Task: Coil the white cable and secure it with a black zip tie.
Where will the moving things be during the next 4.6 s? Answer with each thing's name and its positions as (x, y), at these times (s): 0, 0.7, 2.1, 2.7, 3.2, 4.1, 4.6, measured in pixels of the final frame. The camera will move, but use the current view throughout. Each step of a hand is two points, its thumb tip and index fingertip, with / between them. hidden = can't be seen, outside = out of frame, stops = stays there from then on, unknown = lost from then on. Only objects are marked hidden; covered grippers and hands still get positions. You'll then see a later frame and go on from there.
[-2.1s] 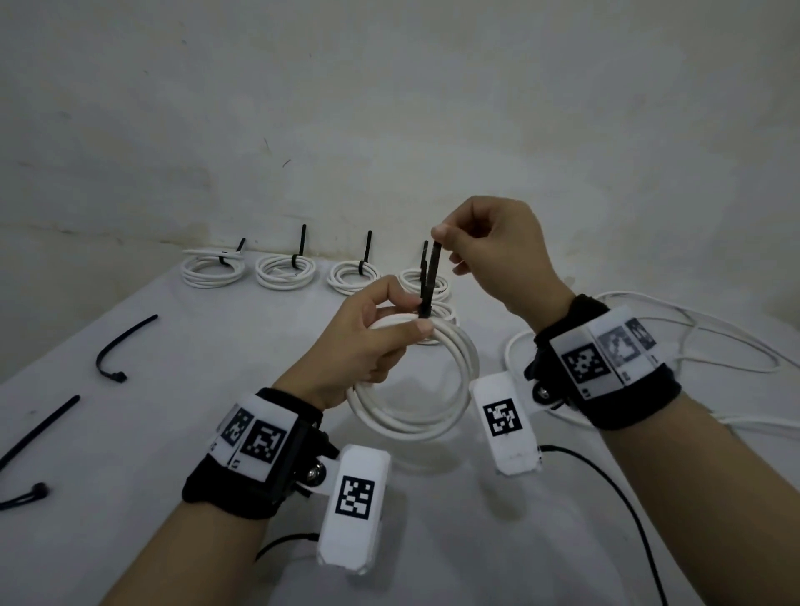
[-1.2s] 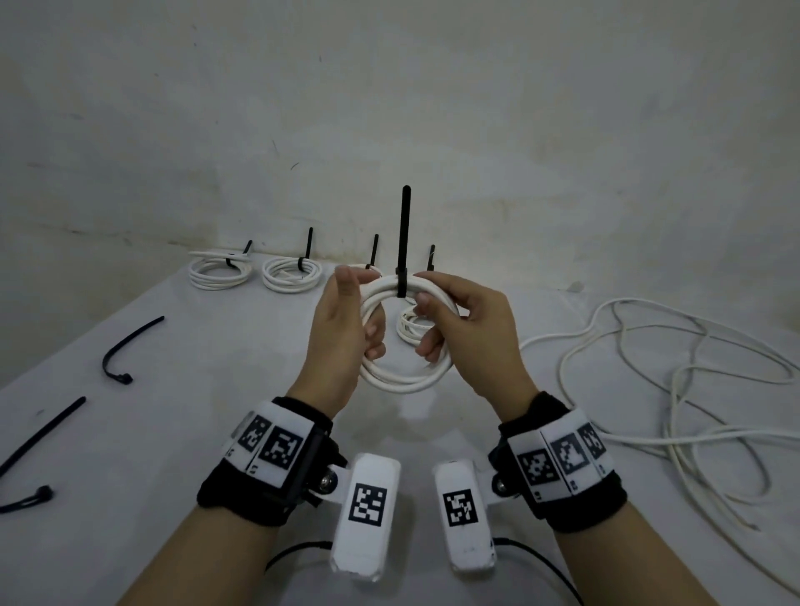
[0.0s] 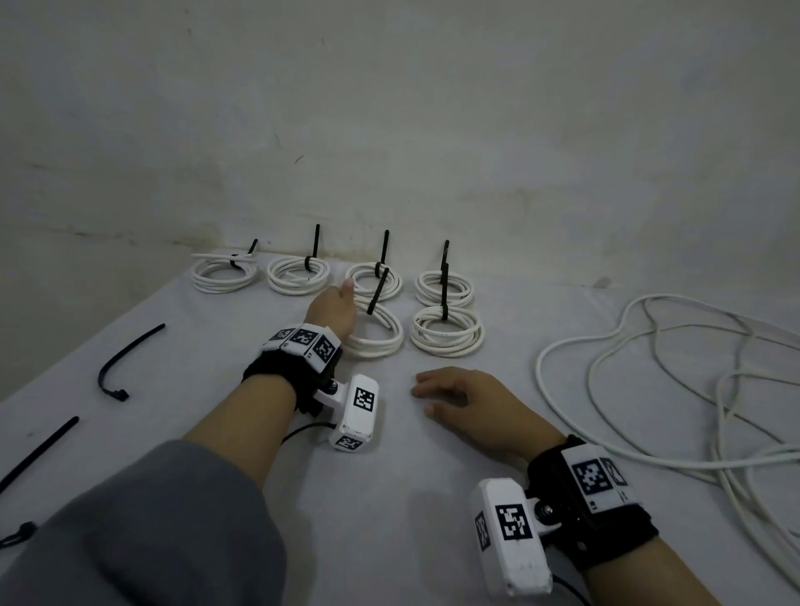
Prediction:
long white cable: (688, 431) (688, 431) outside outside outside outside outside
left hand: (352, 275)/(346, 307) (387, 322)/(358, 276) (721, 473)/(698, 459) (713, 330)/(731, 358) (688, 335)/(711, 364) (797, 314)/(790, 317) (779, 375)/(745, 441)
right hand: (425, 406)/(410, 390) (427, 399)/(413, 390) (772, 446)/(762, 442) outside/(756, 493) outside outside outside

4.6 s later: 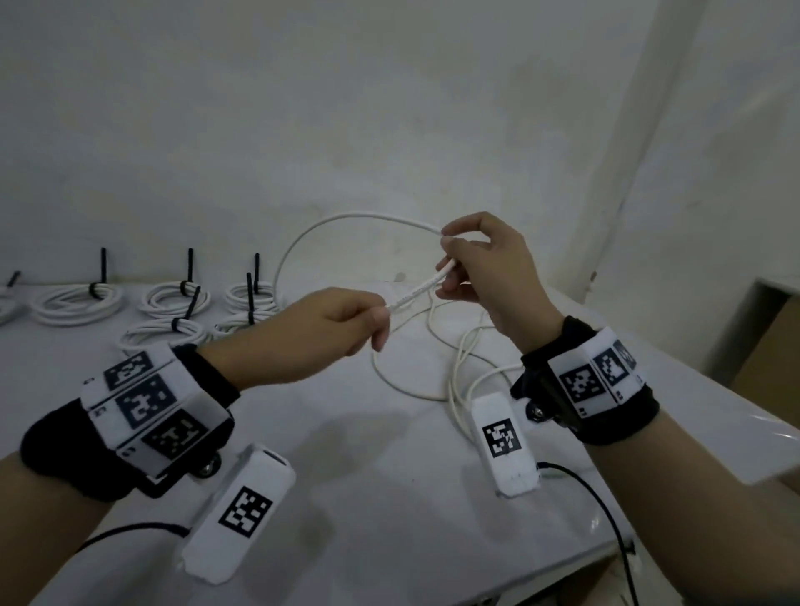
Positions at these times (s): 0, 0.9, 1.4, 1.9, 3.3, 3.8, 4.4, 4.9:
long white cable: (400, 250) (248, 171) (132, 187) (169, 279) (208, 338) (147, 252) (144, 300) (189, 328)
left hand: (390, 304)/(375, 347) (41, 115)/(40, 168) outside (150, 217)/(161, 272) (172, 286)/(168, 315) (44, 253)/(39, 270) (69, 262)/(86, 281) (170, 284)/(193, 301)
right hand: (443, 238)/(439, 237) (325, 248)/(328, 247) (270, 270)/(217, 244) (173, 279)/(158, 260) (189, 265)/(222, 297) (296, 294)/(280, 283) (251, 335)/(219, 351) (161, 322)/(182, 301)

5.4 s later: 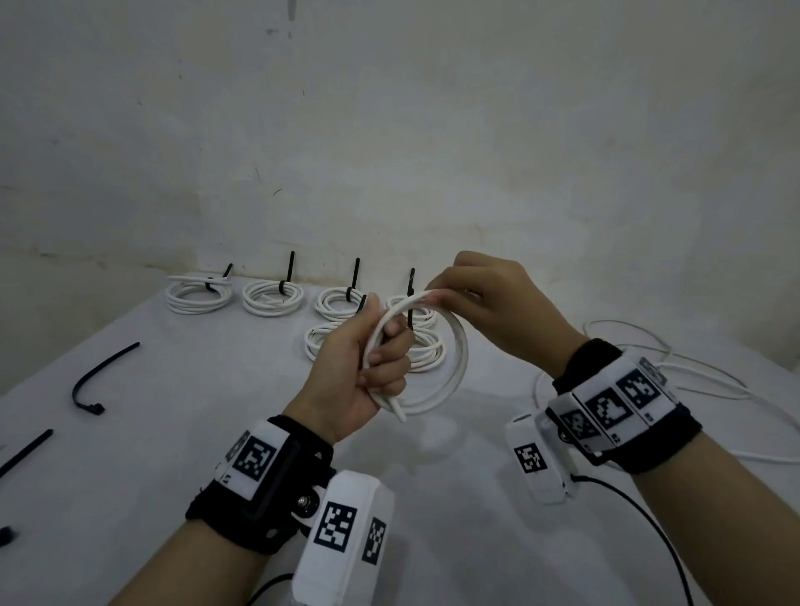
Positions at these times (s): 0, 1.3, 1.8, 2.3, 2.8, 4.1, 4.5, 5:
long white cable: (419, 352) (359, 309) (400, 339) (415, 357) (415, 354) (371, 308) (340, 300) (354, 316)
left hand: (380, 296)/(388, 331) (293, 273)/(302, 298) (374, 292)/(379, 322) (384, 294)/(392, 333) (399, 300)/(394, 323) (311, 269)/(323, 307) (266, 263)/(296, 293) (296, 270)/(328, 302)
right hand: (426, 287)/(429, 294) (545, 353)/(487, 356) (422, 339)/(424, 338) (402, 298)/(401, 299) (436, 310)/(397, 284) (516, 319)/(514, 307) (532, 345)/(468, 318) (440, 345)/(397, 362)

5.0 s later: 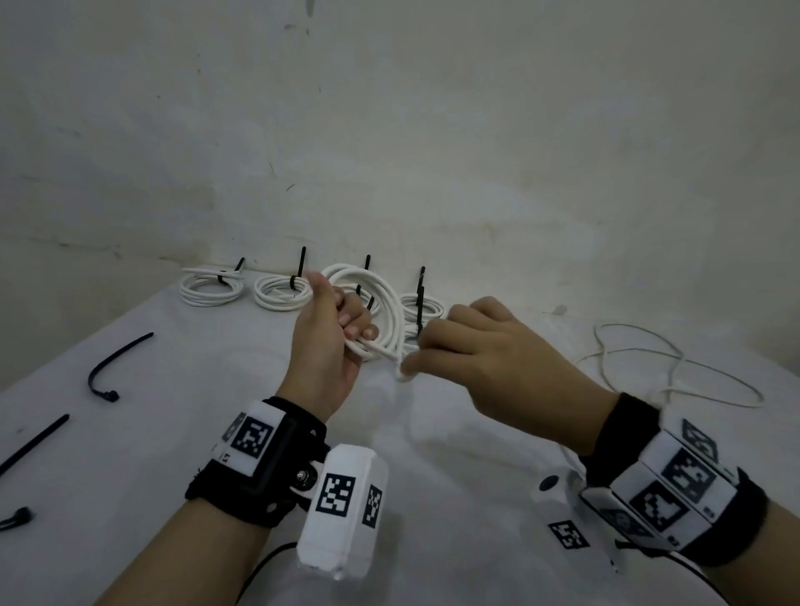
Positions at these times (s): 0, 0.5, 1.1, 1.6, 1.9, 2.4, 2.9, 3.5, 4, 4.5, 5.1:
long white cable: (366, 312) (424, 353) (423, 344) (426, 343) (424, 334) (395, 316) (363, 299) (413, 327) (441, 367) (408, 329) (416, 358)
left hand: (310, 266)/(341, 298) (376, 282)/(425, 326) (413, 317)/(408, 301) (402, 299)/(418, 320) (383, 284)/(383, 323) (341, 278)/(347, 309) (303, 267)/(318, 300) (390, 287)/(397, 327) (409, 297)/(414, 340) (361, 268)/(362, 308) (392, 296)/(387, 333)
right hand: (452, 344)/(409, 359) (418, 297)/(404, 294) (448, 309)/(408, 284) (440, 298)/(417, 288) (444, 303)/(428, 282) (505, 383)/(481, 350) (561, 366)/(532, 356) (432, 350)/(415, 353) (423, 308)/(435, 306) (511, 303)/(505, 292) (587, 279)/(581, 278)

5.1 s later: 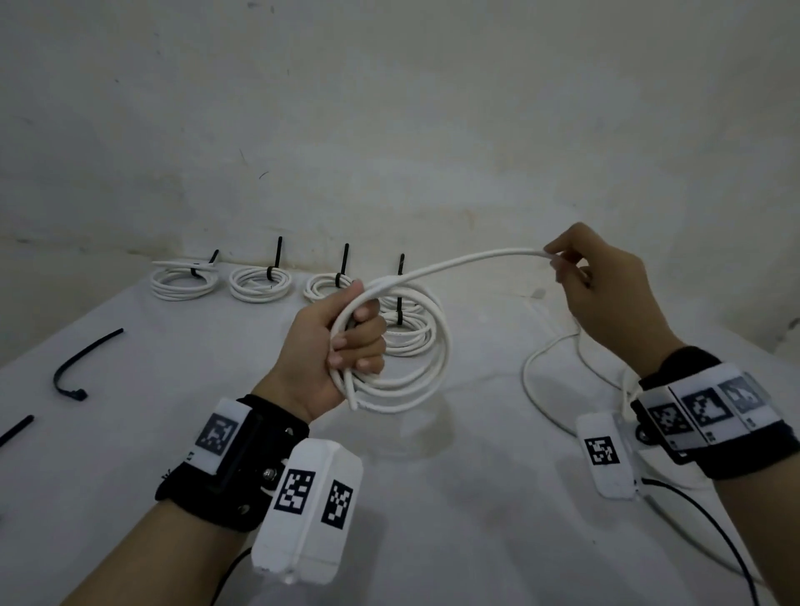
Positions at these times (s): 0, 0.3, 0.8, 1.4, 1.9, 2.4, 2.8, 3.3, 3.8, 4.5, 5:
long white cable: (391, 342) (378, 330) (347, 318) (410, 370) (418, 367) (413, 367) (407, 357) (395, 353) (382, 339) (396, 358) (398, 376)
left hand: (364, 280)/(359, 317) (341, 270)/(340, 305) (296, 260)/(317, 297) (385, 280)/(411, 332) (419, 311)/(392, 340) (405, 297)/(382, 339) (399, 285)/(377, 326) (388, 283)/(390, 307) (352, 275)/(368, 286) (382, 294)/(404, 289) (275, 297)/(275, 292)
right hand: (558, 259)/(552, 258) (544, 287)/(543, 288) (474, 385)/(450, 398) (379, 342)/(401, 332) (444, 291)/(433, 290) (439, 293)/(441, 303) (436, 290)/(419, 289) (403, 321)/(409, 298) (398, 296)/(395, 290) (428, 284)/(421, 338) (418, 308)/(428, 353)

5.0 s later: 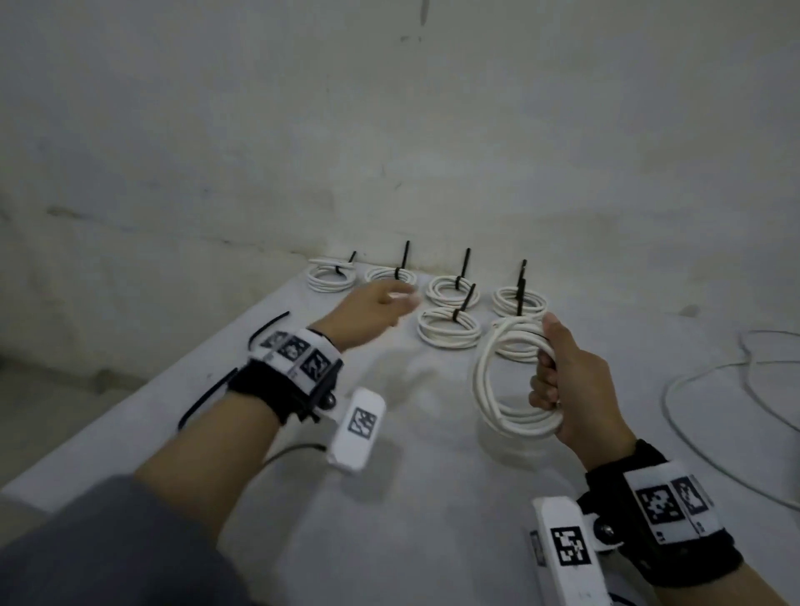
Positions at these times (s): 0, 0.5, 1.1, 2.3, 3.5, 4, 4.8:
long white cable: (520, 377) (517, 382) (537, 369) (538, 367) (524, 373) (520, 377) (519, 379)
black zip tie: (262, 329) (272, 316) (482, 321) (581, 290) (539, 318) (541, 324) (543, 335)
left hand: (410, 294)/(408, 289) (247, 335)/(247, 333) (473, 335)/(474, 340) (546, 334)/(546, 326) (545, 321)/(536, 294) (542, 324)/(536, 304) (551, 332)/(538, 307)
right hand: (546, 313)/(553, 359) (541, 318)/(550, 363) (575, 312)/(563, 359) (562, 301)/(541, 329) (550, 322)/(556, 315) (547, 322)/(551, 315) (543, 320)/(543, 316)

